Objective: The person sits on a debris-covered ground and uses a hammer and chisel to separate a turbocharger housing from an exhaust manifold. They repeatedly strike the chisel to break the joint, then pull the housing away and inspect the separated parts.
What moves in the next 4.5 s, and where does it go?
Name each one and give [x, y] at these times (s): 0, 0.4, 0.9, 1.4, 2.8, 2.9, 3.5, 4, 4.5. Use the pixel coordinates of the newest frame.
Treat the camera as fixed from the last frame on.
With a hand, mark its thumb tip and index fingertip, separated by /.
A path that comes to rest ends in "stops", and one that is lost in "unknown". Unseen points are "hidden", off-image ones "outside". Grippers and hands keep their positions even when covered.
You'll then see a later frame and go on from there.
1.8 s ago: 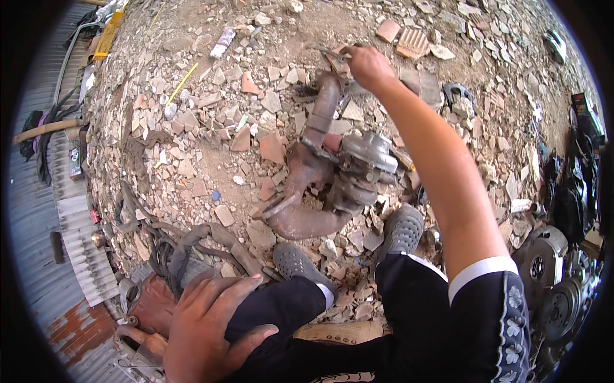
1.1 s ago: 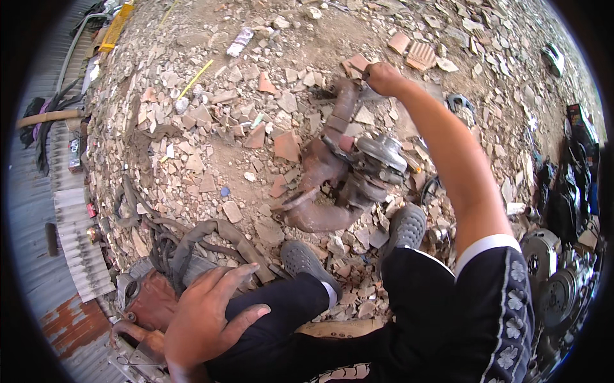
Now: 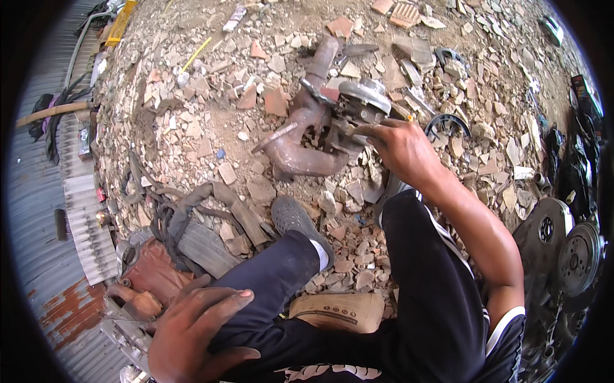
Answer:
metal wrench: [363, 137] [364, 94] [349, 106] [347, 109] [346, 109] [346, 108] [351, 97] [344, 109] [349, 99]
left hand: [250, 357]/[248, 298] [210, 332]/[189, 265] [293, 155]/[292, 122] [282, 154]/[291, 126] stops
right hand: [373, 134]/[362, 129] [371, 98]/[365, 92] [362, 107]/[355, 102] [357, 127]/[360, 115] [357, 117]/[355, 110] [355, 120]/[354, 113] [363, 90]/[360, 85] [358, 116]/[354, 107] [353, 95]/[356, 96]

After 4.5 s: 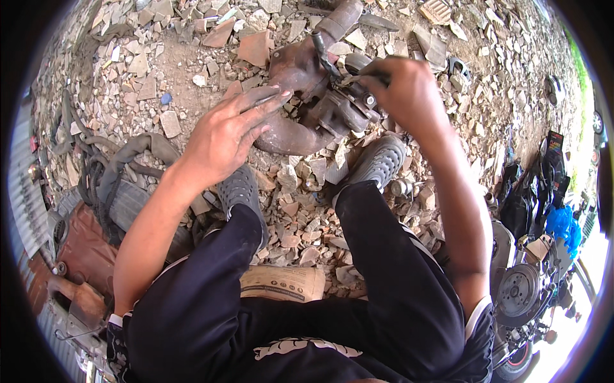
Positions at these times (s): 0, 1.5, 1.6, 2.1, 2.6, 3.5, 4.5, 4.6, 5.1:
metal wrench: [359, 79] [347, 74] [347, 73] [347, 74] [352, 69] [347, 73] [344, 80] [354, 76] [349, 72]
left hand: [257, 125]/[286, 95] [261, 124]/[287, 95] [264, 125]/[288, 95] [331, 47]/[340, 20] [326, 36]/[325, 25] [318, 40]/[312, 36] [324, 38]/[320, 31] stops
right hand: [367, 76]/[368, 77] [356, 78]/[352, 73] [358, 79]/[351, 75] [348, 76]/[349, 66] [356, 75]/[351, 62] [351, 79]/[347, 67] [342, 80]/[343, 66] [347, 77]/[345, 65] [345, 75]/[346, 63]

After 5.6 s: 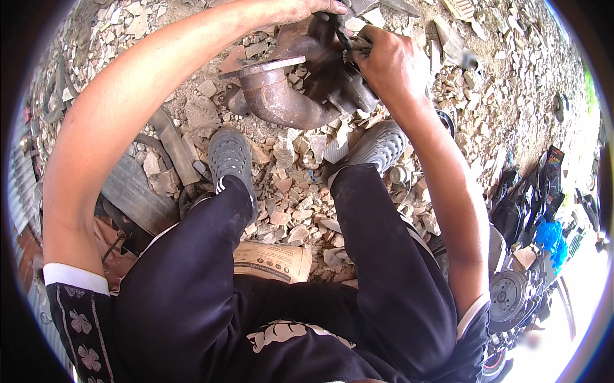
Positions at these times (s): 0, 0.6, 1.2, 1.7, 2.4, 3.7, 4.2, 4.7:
metal wrench: [359, 44] [369, 44] [386, 53] [381, 46] [356, 86] [386, 54] stops
right hand: [358, 51]/[363, 38] [358, 46]/[369, 38] [398, 37]/[392, 48] [385, 30]/[410, 25] [337, 84]/[358, 85] [390, 47]/[396, 55] [396, 54]/[401, 60] [395, 52]/[399, 58]

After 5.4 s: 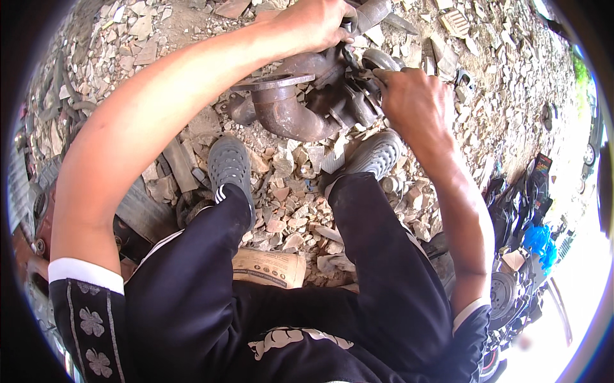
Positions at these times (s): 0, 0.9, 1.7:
left hand: [342, 32]/[349, 21] [352, 40]/[353, 24] [353, 41]/[351, 23]
right hand: [393, 79]/[391, 84] [396, 86]/[383, 73] [388, 79]/[385, 87]

